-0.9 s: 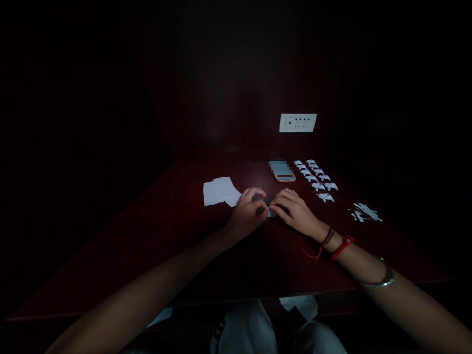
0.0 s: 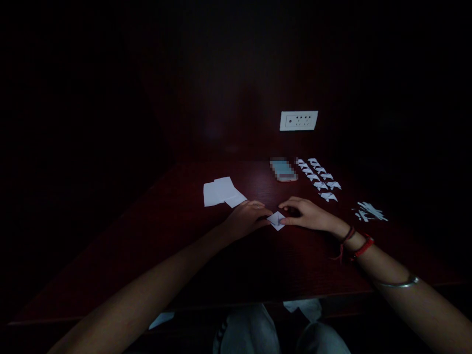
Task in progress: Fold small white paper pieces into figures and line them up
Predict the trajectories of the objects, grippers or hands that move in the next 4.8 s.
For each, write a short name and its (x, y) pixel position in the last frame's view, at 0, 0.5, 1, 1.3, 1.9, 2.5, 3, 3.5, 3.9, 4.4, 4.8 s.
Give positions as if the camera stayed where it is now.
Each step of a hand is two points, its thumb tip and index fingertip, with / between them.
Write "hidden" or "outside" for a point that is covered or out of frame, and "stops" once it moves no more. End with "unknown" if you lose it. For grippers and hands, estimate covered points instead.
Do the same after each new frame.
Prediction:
small white folded paper: (277, 220) (277, 218) (277, 215) (274, 216) (273, 212) (270, 213) (271, 215) (272, 218) stops
left hand: (271, 224)/(275, 216) (274, 224)/(275, 208) (274, 224)/(277, 205) (270, 215)/(276, 203) (265, 211)/(270, 209) (259, 210)/(268, 203) (247, 214)/(256, 223) (258, 224)/(266, 209) (262, 225)/(274, 212) (261, 215)/(273, 205) (262, 215)/(269, 211)
right hand: (282, 223)/(278, 210) (283, 208)/(279, 212) (289, 206)/(291, 207) (279, 212)/(275, 212) (278, 216)/(273, 206) (285, 213)/(284, 212) (292, 217)/(283, 217) (288, 227)/(277, 207) (287, 229)/(275, 207) (291, 211)/(281, 192) (294, 221)/(283, 203)

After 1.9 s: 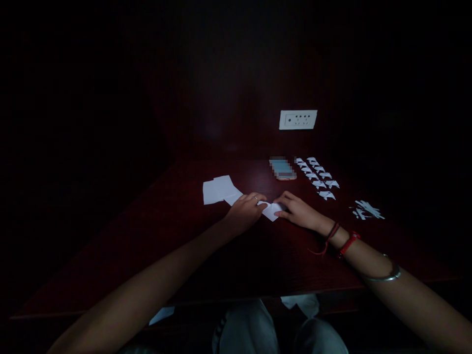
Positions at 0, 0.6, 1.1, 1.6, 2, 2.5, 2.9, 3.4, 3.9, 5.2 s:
left hand: (264, 210)/(269, 207) (259, 208)/(267, 201) (246, 212)/(255, 221) (257, 222)/(265, 208) (260, 223)/(273, 210) (260, 213)/(272, 203) (261, 213)/(268, 209) (265, 219)/(261, 197) (265, 217)/(266, 192) (266, 217)/(271, 203)
right hand: (277, 214)/(272, 204) (284, 211)/(283, 210) (290, 215)/(281, 216) (286, 225)/(276, 205) (286, 226)/(274, 205) (289, 209)/(280, 190) (292, 219)/(282, 201) (279, 210)/(275, 194) (277, 208)/(275, 190) (276, 207)/(272, 204)

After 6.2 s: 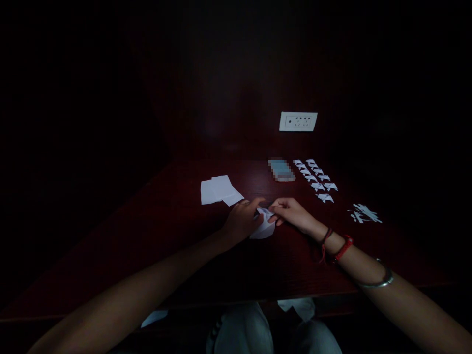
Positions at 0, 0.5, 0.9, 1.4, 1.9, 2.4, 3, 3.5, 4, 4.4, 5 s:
small white folded paper: (264, 223) (263, 223) (266, 218) (266, 203) (265, 203) (267, 204) (267, 204) (268, 205) (270, 212) (269, 213) (264, 217)
left hand: (262, 215)/(266, 202) (263, 211)/(264, 198) (263, 208)/(267, 198) (263, 204)/(266, 202) (263, 203)/(266, 199) (264, 204)/(267, 203) (267, 205)/(266, 199) (267, 203)/(266, 192) (269, 206)/(267, 191) (268, 203)/(267, 204) (264, 205)/(265, 205)
right hand: (269, 209)/(270, 213) (268, 214)/(267, 209) (270, 207)/(267, 204) (272, 203)/(269, 202) (272, 202)/(268, 201) (270, 203)/(268, 199) (275, 198)/(273, 202) (274, 197)/(271, 199) (274, 199)/(273, 203) (274, 200)/(271, 202) (272, 204)/(272, 205)

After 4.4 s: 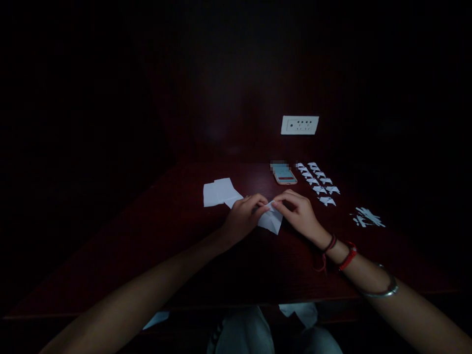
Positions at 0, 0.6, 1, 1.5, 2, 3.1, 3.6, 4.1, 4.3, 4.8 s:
small white folded paper: (271, 217) (266, 221) (265, 219) (267, 219) (266, 219) (264, 223) (264, 224) (255, 210) (262, 214) (267, 215)
left hand: (269, 207)/(269, 208) (266, 208)/(267, 209) (269, 209)/(266, 211) (271, 213)/(270, 212) (265, 210)/(262, 212) (266, 211)/(266, 214) (267, 212)/(267, 215) (253, 199)/(254, 202) (259, 201)/(260, 205) (262, 205)/(263, 208)
right hand: (275, 204)/(273, 206) (273, 208)/(274, 209) (274, 209)/(273, 210) (274, 206)/(274, 210) (279, 204)/(278, 209) (274, 213)/(273, 216) (276, 213)/(274, 216) (287, 203)/(286, 205) (278, 208)/(276, 206) (277, 204)/(275, 204)

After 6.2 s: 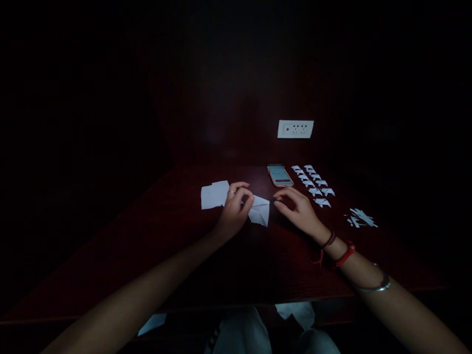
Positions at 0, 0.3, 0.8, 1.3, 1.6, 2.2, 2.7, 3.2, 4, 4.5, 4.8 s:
small white folded paper: (259, 210) (269, 214) (264, 216) (270, 220) (265, 218) (262, 215) (264, 216) stops
left hand: (250, 196)/(252, 198) (260, 203)/(261, 205) (251, 205)/(256, 204) (260, 223)/(265, 219) (255, 219)/(260, 217) (256, 221)/(258, 215) (260, 221)/(259, 216) (261, 220)/(260, 219) (260, 222)/(260, 215) (260, 221)/(263, 210) (262, 215)/(260, 207)
right hand: (278, 204)/(276, 200) (272, 207)/(270, 204) (275, 215)/(271, 197) (281, 210)/(275, 198) (278, 219)/(275, 212) (277, 218)/(272, 209) (274, 219)/(267, 198) (272, 219)/(266, 198) (270, 218)/(263, 200) (266, 211)/(262, 202) (270, 210)/(262, 207)

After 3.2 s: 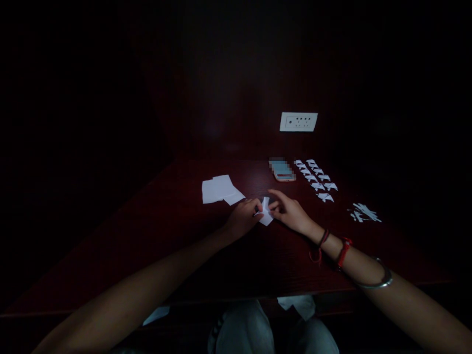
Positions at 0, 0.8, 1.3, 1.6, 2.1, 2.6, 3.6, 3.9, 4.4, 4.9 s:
small white folded paper: (265, 211) (266, 212) (266, 212) (267, 212) (264, 214) (263, 215) (264, 202) stops
left hand: (262, 214)/(261, 213) (262, 216)/(262, 210) (262, 215)/(264, 204) (264, 209)/(262, 201) (256, 210)/(259, 206) (256, 211)/(260, 207) (260, 206)/(264, 202) (263, 204)/(265, 203) stops
right hand: (274, 213)/(268, 192) (272, 212)/(265, 194) (268, 205)/(263, 196) (271, 205)/(263, 201) (268, 207)/(265, 211) (268, 212)/(265, 207) (271, 202)/(267, 197) (271, 202)/(266, 200) (271, 200)/(269, 202) (272, 201)/(270, 204)

